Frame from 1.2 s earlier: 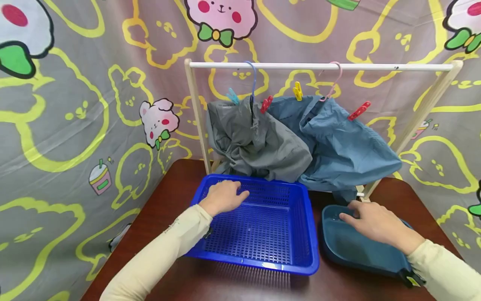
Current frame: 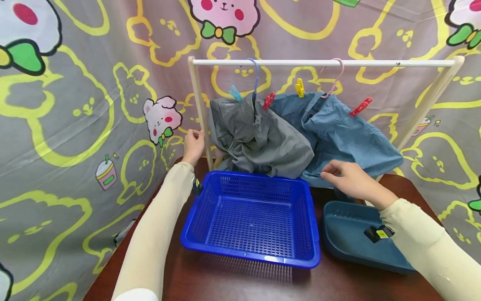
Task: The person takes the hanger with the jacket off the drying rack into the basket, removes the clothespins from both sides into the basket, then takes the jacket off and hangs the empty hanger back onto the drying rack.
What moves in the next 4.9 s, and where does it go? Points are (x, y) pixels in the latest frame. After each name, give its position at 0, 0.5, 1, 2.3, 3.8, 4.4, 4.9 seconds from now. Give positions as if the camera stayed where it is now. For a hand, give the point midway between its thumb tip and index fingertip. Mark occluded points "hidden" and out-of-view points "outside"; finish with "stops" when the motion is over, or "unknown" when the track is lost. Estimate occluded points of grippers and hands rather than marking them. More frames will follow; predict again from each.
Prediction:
gray jacket: (260, 141) (260, 141) (260, 141) (262, 141) (281, 142) (283, 162) (282, 175)
blue hanger: (255, 97) (255, 97) (255, 97) (258, 97) (278, 101) (270, 126) (272, 147)
red clothespin: (269, 100) (269, 100) (269, 100) (272, 99) (300, 103) (295, 129) (296, 149)
light blue clothespin: (236, 94) (236, 94) (236, 94) (237, 95) (248, 102) (241, 133) (244, 154)
left hand: (201, 132) (201, 124) (204, 126) (204, 127) (204, 125) (201, 130) (212, 147)
right hand: (321, 174) (317, 151) (304, 138) (296, 139) (332, 136) (331, 157) (330, 174)

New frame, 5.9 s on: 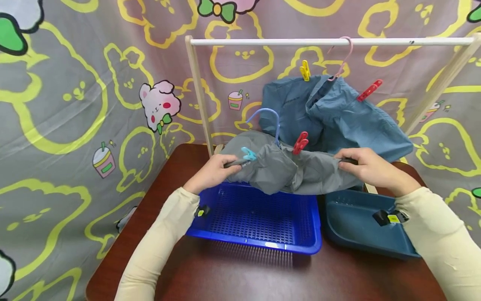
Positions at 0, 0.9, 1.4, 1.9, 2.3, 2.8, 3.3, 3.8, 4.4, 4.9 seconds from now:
blue hanger: (277, 144) (285, 148) (283, 146) (284, 146) (280, 145) (275, 141) (267, 136) (268, 137) stops
red clothespin: (301, 142) (306, 151) (305, 149) (308, 149) (323, 146) (347, 158) (373, 191) (368, 205) (355, 211) (350, 216)
light blue clothespin: (249, 155) (257, 156) (256, 156) (256, 156) (253, 155) (249, 152) (242, 148) stops
left hand: (239, 170) (247, 169) (246, 168) (247, 168) (245, 167) (241, 164) (234, 161) stops
right hand: (336, 164) (307, 144) (310, 142) (312, 142) (329, 138) (352, 150) (373, 185) (367, 197) (357, 206) (353, 211)

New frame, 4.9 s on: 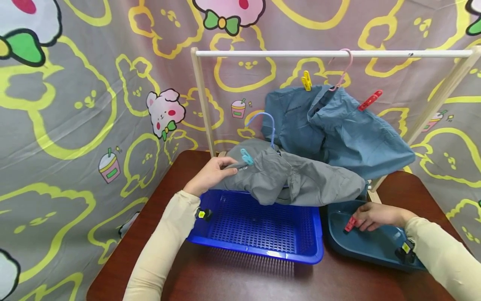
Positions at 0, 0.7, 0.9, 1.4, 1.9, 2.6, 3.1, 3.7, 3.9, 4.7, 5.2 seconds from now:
gray jacket: (290, 177) (291, 178) (292, 178) (292, 179) (291, 180) (284, 186) (283, 188) (283, 188) (283, 188) (284, 184) (290, 180)
blue hanger: (272, 146) (275, 149) (276, 149) (281, 152) (285, 153) (290, 147) (293, 142) (295, 143) (295, 142) (292, 141) (283, 153)
light blue clothespin: (247, 157) (249, 159) (250, 159) (254, 162) (258, 164) (262, 166) (263, 165) (264, 166) (267, 169) (274, 169) (308, 168)
left hand: (239, 169) (241, 170) (242, 171) (246, 173) (249, 175) (252, 177) (254, 177) (254, 178) (254, 179) (252, 178) (248, 176)
right hand: (356, 220) (359, 220) (360, 218) (355, 220) (321, 198) (279, 167) (263, 162) (260, 165) (262, 163) (274, 159) (310, 158)

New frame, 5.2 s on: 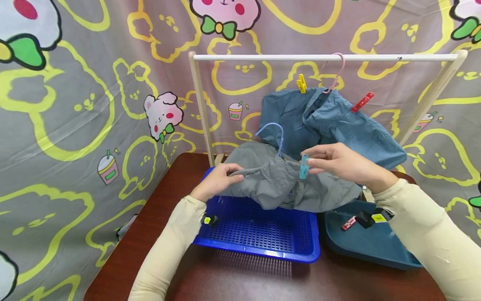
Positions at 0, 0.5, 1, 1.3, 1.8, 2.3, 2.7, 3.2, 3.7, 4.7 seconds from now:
light blue clothespin: (304, 167) (343, 177) (368, 202) (372, 215) (366, 224) (368, 229) (366, 231) (363, 227) stops
right hand: (305, 158) (343, 169) (368, 194) (371, 208) (369, 220) (369, 225) (369, 227) (370, 226) (368, 197) (330, 175)

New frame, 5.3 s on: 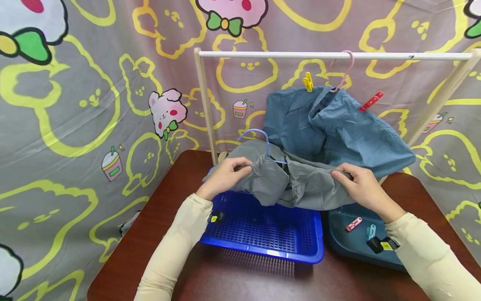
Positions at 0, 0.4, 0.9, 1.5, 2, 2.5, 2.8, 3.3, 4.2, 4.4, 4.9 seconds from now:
blue hanger: (268, 156) (263, 152) (263, 148) (259, 150) (253, 149) (256, 150) (255, 148) (253, 147) (247, 142) (246, 141) (244, 139)
left hand: (253, 169) (249, 166) (250, 161) (260, 160) (249, 164) (251, 164) (250, 162) (246, 161) (239, 155) stops
right hand: (334, 175) (344, 169) (331, 167) (322, 173) (331, 167) (331, 165) (324, 164) (325, 170) (336, 176) (337, 177) (340, 179)

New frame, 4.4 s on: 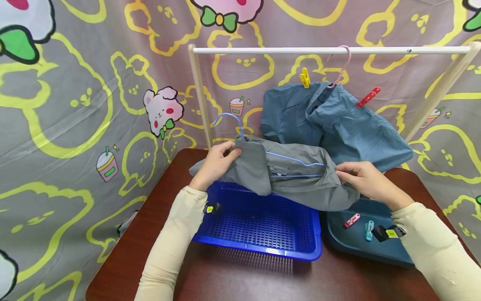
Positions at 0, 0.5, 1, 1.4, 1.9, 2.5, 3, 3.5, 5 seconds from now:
gray jacket: (282, 177) (282, 178) (282, 178) (279, 179) (285, 181) (285, 188) stops
blue hanger: (243, 140) (240, 137) (239, 133) (244, 130) (251, 128) (257, 140) (261, 145) (268, 149) (300, 150)
left hand: (235, 154) (234, 153) (238, 149) (245, 144) (251, 143) (254, 154) (258, 151) (264, 156) (247, 171)
right hand: (334, 174) (338, 176) (333, 185) (313, 196) (298, 213) (303, 196) (326, 166) (324, 177) (359, 171)

